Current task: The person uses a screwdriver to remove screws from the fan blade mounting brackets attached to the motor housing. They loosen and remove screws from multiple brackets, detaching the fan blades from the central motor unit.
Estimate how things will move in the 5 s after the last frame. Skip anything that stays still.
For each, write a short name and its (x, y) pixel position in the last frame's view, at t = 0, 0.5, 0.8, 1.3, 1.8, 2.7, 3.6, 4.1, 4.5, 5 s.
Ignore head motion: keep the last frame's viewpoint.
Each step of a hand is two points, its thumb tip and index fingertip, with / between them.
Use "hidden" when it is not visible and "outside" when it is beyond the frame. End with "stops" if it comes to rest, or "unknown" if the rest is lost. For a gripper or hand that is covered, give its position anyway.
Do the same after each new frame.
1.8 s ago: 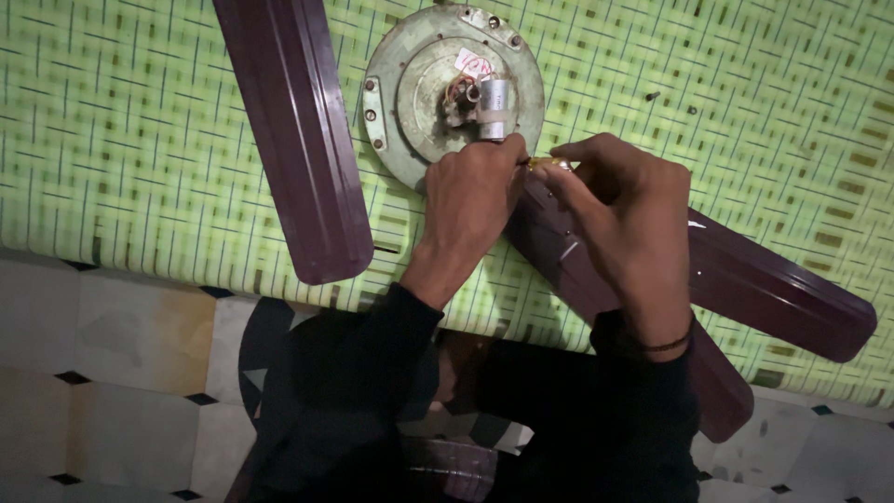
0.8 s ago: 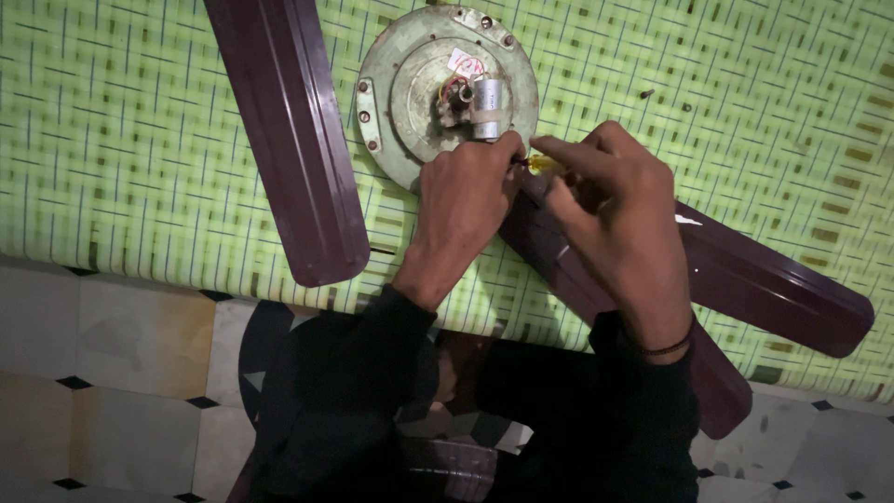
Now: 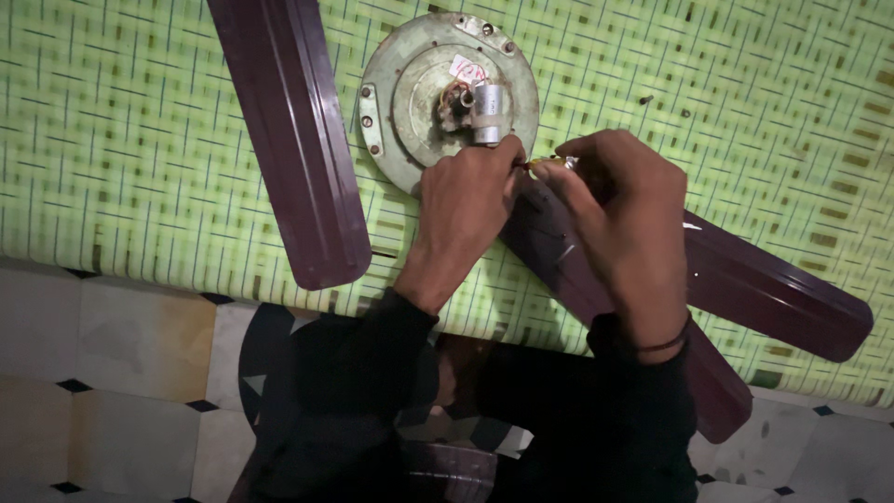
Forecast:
right hand: (543, 166)/(567, 155) (555, 168)/(561, 150) (553, 176)/(550, 130) (565, 186)/(547, 140) (557, 163)/(571, 127) (548, 165)/(554, 141) (555, 179)/(548, 130) (554, 176)/(543, 130) (561, 165)/(558, 128) (568, 169)/(557, 128)

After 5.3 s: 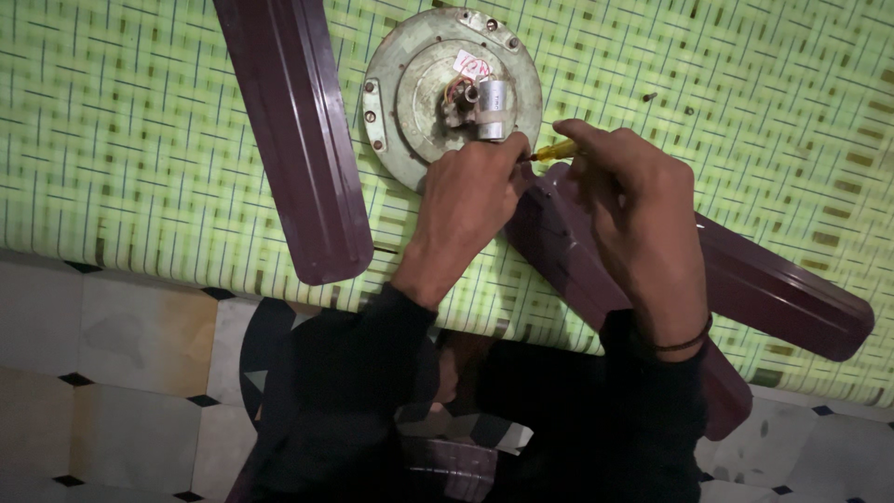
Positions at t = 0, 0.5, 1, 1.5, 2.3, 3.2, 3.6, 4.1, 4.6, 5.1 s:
left hand: (518, 174)/(518, 154) (521, 172)/(513, 154) (522, 172)/(518, 155) (509, 175)/(515, 153) (522, 174)/(514, 152) (518, 171)/(519, 152) (521, 169)/(515, 153) (524, 170)/(516, 151) (531, 167)/(531, 146) (533, 161)/(520, 162)
right hand: (588, 174)/(560, 120) (572, 163)/(562, 133) (579, 163)/(573, 134) (570, 169)/(564, 125) (575, 148)/(586, 117) (586, 163)/(553, 135) (567, 164)/(550, 126) (575, 160)/(570, 111) (582, 156)/(573, 118) (575, 157)/(565, 117)

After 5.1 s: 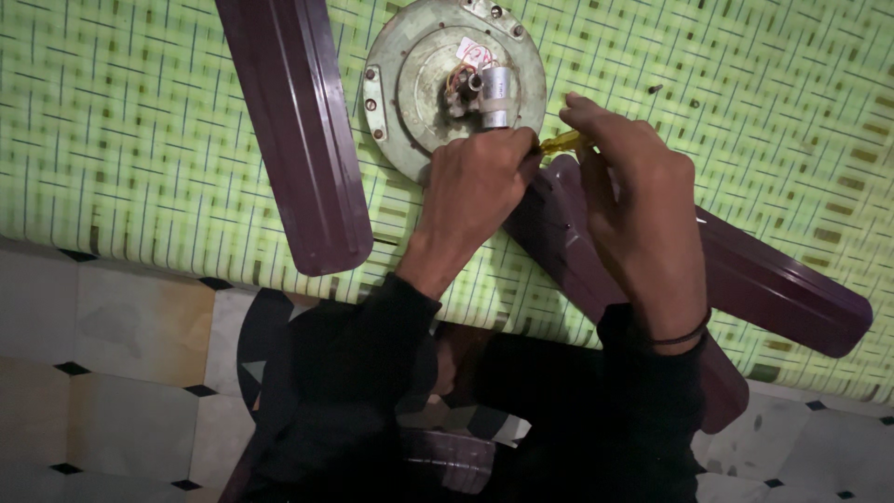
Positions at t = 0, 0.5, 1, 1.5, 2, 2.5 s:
left hand: (536, 153)/(522, 155) (529, 161)/(530, 140) (532, 158)/(525, 141) (534, 159)/(532, 136) (541, 159)/(531, 145) (539, 158)/(529, 153)
right hand: (581, 150)/(571, 108) (583, 148)/(570, 107) (582, 154)/(570, 110) (582, 147)/(575, 107) (604, 158)/(565, 125) (606, 162)/(561, 135)

